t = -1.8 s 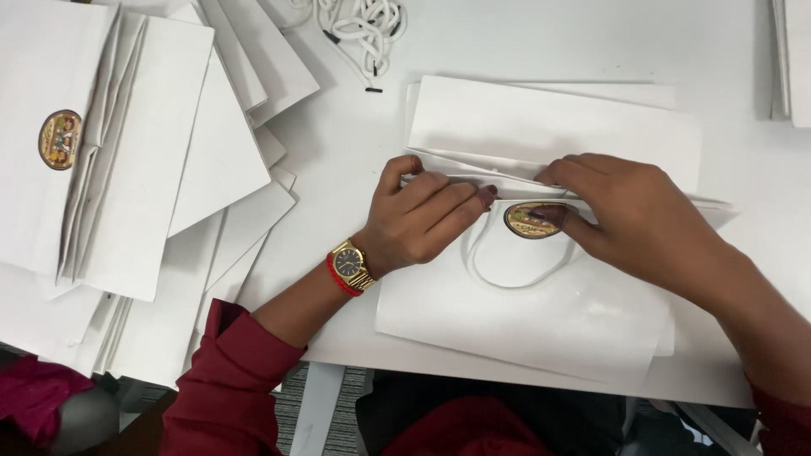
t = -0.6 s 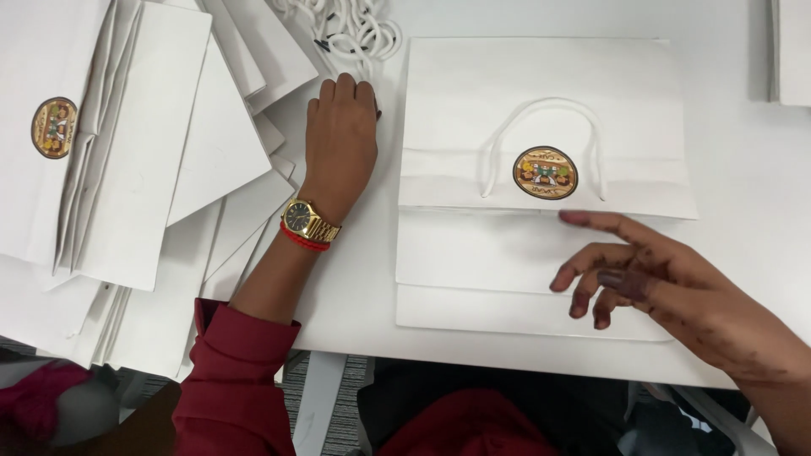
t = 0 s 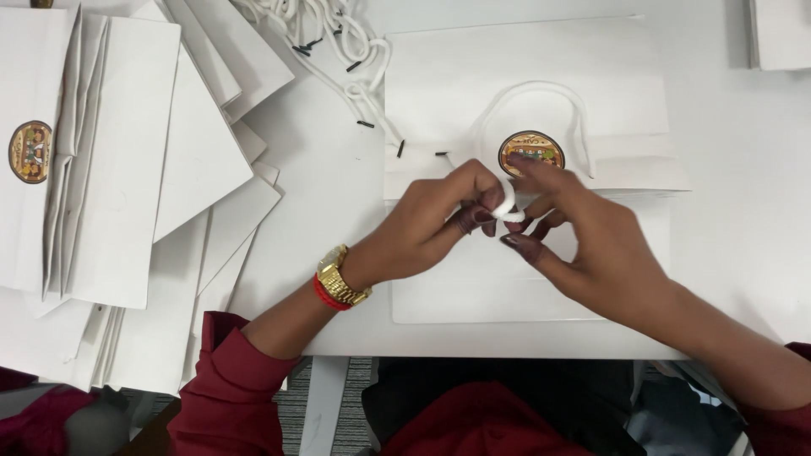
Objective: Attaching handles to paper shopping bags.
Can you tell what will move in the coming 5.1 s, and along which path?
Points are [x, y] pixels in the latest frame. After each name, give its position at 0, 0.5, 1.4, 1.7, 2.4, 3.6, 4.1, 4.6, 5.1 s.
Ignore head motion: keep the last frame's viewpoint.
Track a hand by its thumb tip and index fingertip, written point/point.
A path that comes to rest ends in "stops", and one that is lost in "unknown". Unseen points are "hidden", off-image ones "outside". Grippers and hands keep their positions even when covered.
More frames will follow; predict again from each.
white paper bag with round logo: [530, 111] [530, 111] [530, 111] [530, 111] [530, 111] [530, 111] [525, 108] [513, 109] [534, 149]
white rope handle with black tips: [504, 203] [505, 198] [502, 247] [489, 243] [489, 231] [513, 254] [498, 259] [480, 261] [556, 308]
left hand: [481, 210]/[488, 203] [456, 186]/[466, 181] [498, 250]/[516, 224] [488, 241]/[489, 226] [486, 234]/[482, 223] [490, 228]/[499, 215] [485, 227]/[492, 208] [493, 225]/[540, 191] [517, 183]/[549, 159]
right hand: [517, 240]/[519, 160] [590, 224]/[585, 196] [527, 264]/[517, 250] [511, 258]/[503, 238] [508, 293]/[507, 299] [556, 234]/[535, 224] [519, 256]/[503, 243] [505, 258]/[491, 247] [576, 217]/[562, 212]

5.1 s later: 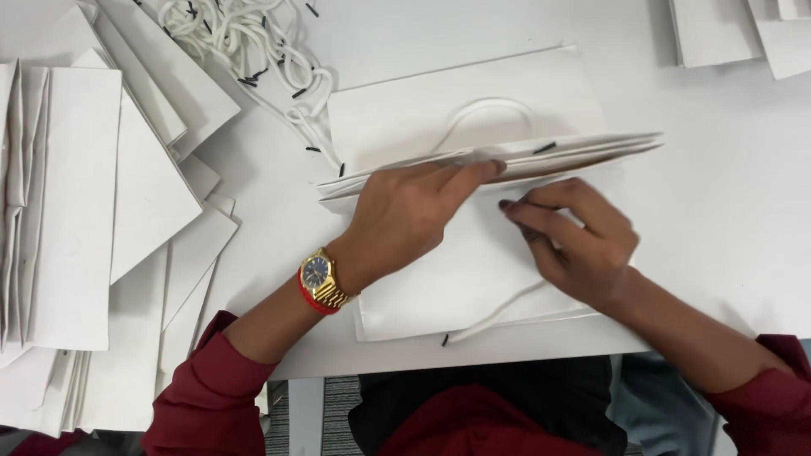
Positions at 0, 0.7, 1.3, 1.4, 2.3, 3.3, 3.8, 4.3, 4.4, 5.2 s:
white paper bag with round logo: [482, 152] [488, 172] [488, 176] [487, 175] [492, 179] [487, 179] [491, 177] [478, 160] [459, 140] [455, 140]
white rope handle with black tips: [513, 300] [551, 273] [547, 273] [547, 272] [552, 277] [554, 280] [545, 283] [513, 276] [506, 270] [487, 258]
left hand: [465, 185]/[489, 160] [472, 185]/[482, 177] [483, 197]/[496, 187] [484, 197]/[498, 187] [481, 197]/[499, 197] [482, 197]/[493, 197] [479, 194]/[488, 187] [477, 191]/[493, 181] [503, 234]/[524, 214] [407, 248]/[420, 228]
right hand: [523, 213]/[508, 209] [551, 175]/[557, 177] [541, 182]/[549, 164] [545, 186]/[553, 166] [552, 186]/[544, 176] [545, 197]/[551, 186] [520, 228]/[523, 202] [508, 279]/[499, 273] [523, 283]/[515, 269] [585, 236]/[572, 225]

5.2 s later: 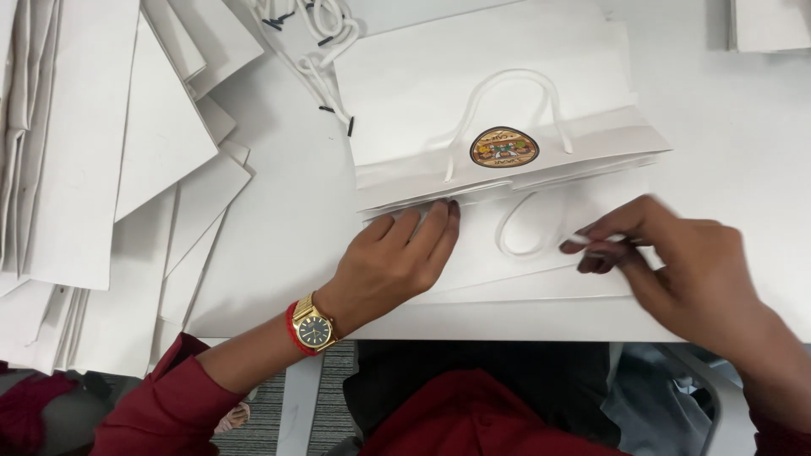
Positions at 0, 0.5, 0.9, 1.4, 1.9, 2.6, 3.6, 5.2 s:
white paper bag with round logo: [501, 117] [542, 148] [554, 102] [553, 110] [557, 119] [551, 124] [561, 100] hidden
white paper bag with round logo: [494, 234] [494, 234] [494, 234] [494, 234] [494, 234] [494, 234] [494, 234] [515, 151]
white rope handle with black tips: [513, 247] [534, 264] [499, 217] [489, 209] [501, 218] [495, 226] [518, 215] hidden
left hand: [431, 228]/[448, 209] [447, 146]/[457, 144] [449, 113]/[470, 98] [441, 128]/[464, 113] [449, 136]/[464, 124] [468, 141]/[466, 144] [479, 148]/[496, 127] [502, 208]/[525, 184]
right hand: [623, 234]/[611, 221] [553, 236]/[506, 211] [477, 139]/[484, 134] [478, 132]/[474, 129] [484, 131]/[491, 128] [497, 138]/[495, 129] [478, 258]/[460, 234] [762, 82]/[792, 20]

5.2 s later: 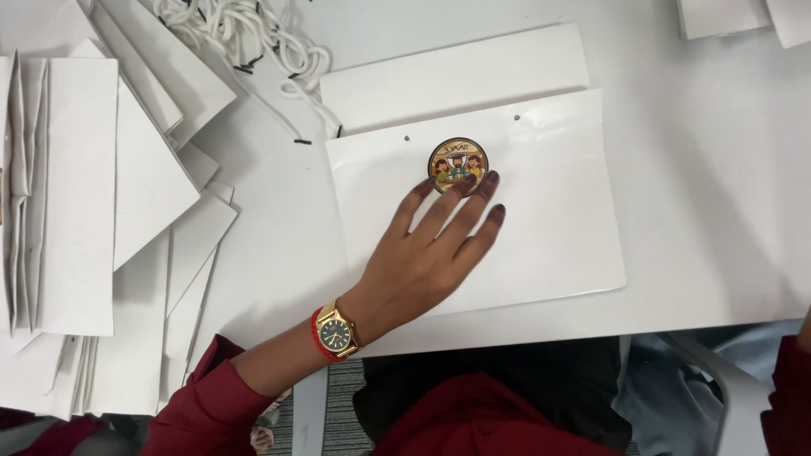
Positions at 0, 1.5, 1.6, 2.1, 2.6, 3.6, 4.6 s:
white paper bag with round logo: [471, 184] [487, 201] [487, 201] [489, 194] [493, 197] stops
white rope handle with black tips: hidden [522, 138] [524, 134] [517, 232] [525, 238] [526, 239] [537, 248]
left hand: [473, 234]/[492, 209] [507, 159]/[483, 157] [507, 158]/[482, 159] [513, 173]/[508, 123] [502, 166]/[511, 142] [504, 178]/[514, 174] [500, 156]/[496, 136]
right hand: [711, 88]/[730, 28] [618, 110]/[609, 120] [645, 76]/[628, 104] [569, 139]/[565, 132] [568, 161]/[566, 156] [559, 169]/[556, 148] [569, 160]/[561, 144]

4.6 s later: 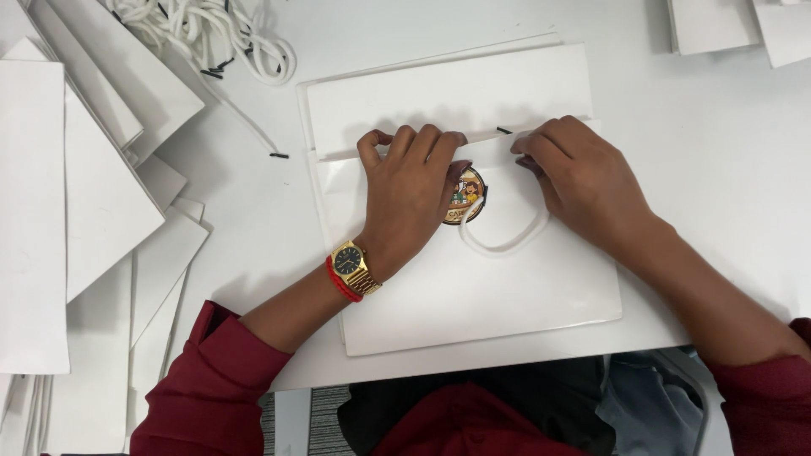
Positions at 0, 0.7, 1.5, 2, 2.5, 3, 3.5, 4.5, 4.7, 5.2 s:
white paper bag with round logo: [463, 203] [454, 204] [458, 213] [458, 213] [460, 215] [466, 219] [466, 222] [468, 228] [467, 227] [475, 132]
white rope handle with black tips: [504, 248] [466, 260] [453, 244] [452, 249] [455, 243] [470, 256] [460, 251] [433, 244] [432, 243] [453, 116]
left hand: [465, 161]/[460, 142] [422, 184]/[403, 150] [411, 189]/[401, 161] [400, 190]/[400, 165] [391, 185]/[407, 165] [409, 188]/[413, 183] [403, 188]/[407, 168] [404, 179]/[407, 170] [406, 183]/[408, 173] [267, 106]/[266, 77]
right hand: [528, 164]/[520, 149] [479, 217]/[480, 196] [416, 180]/[401, 173] [405, 192]/[399, 189] [427, 155]/[417, 146] [433, 177]/[421, 167] [428, 172]/[429, 163] [461, 193]/[462, 156] [475, 193]/[476, 162] [570, 86]/[561, 65]

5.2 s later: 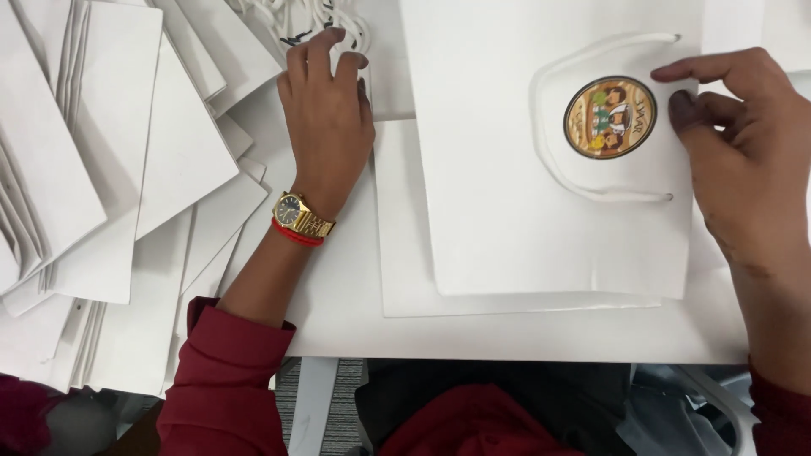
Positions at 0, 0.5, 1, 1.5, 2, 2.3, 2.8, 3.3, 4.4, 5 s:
white paper bag with round logo: [558, 139] [547, 102] [529, 110] [529, 110] [525, 119] [522, 119] [536, 127] [547, 155] [546, 166] [548, 167]
white rope handle with black tips: [539, 120] [544, 85] [532, 97] [532, 97] [532, 97] [526, 99] [538, 93] [564, 117] stops
white rope handle with black tips: hidden [313, 69] [452, 167] [559, 234] [536, 252] [528, 269] [507, 267] [506, 247] stops
left hand: [351, 91]/[356, 63] [333, 119]/[333, 75] [521, 227]/[549, 210] [533, 261]/[507, 245] [486, 247]/[507, 220] [500, 242]/[529, 210] [509, 194]/[539, 178] [539, 166]/[541, 152] [540, 183]/[555, 177] [535, 182]/[555, 173]
right hand: [675, 103]/[670, 79] [601, 220]/[580, 156] [545, 250]/[565, 225] [696, 192]/[688, 183] [598, 226]/[587, 221] [576, 241]/[564, 241] [579, 243]/[571, 245] [642, 169]/[662, 201] [617, 182]/[614, 172] [620, 179]/[628, 164]

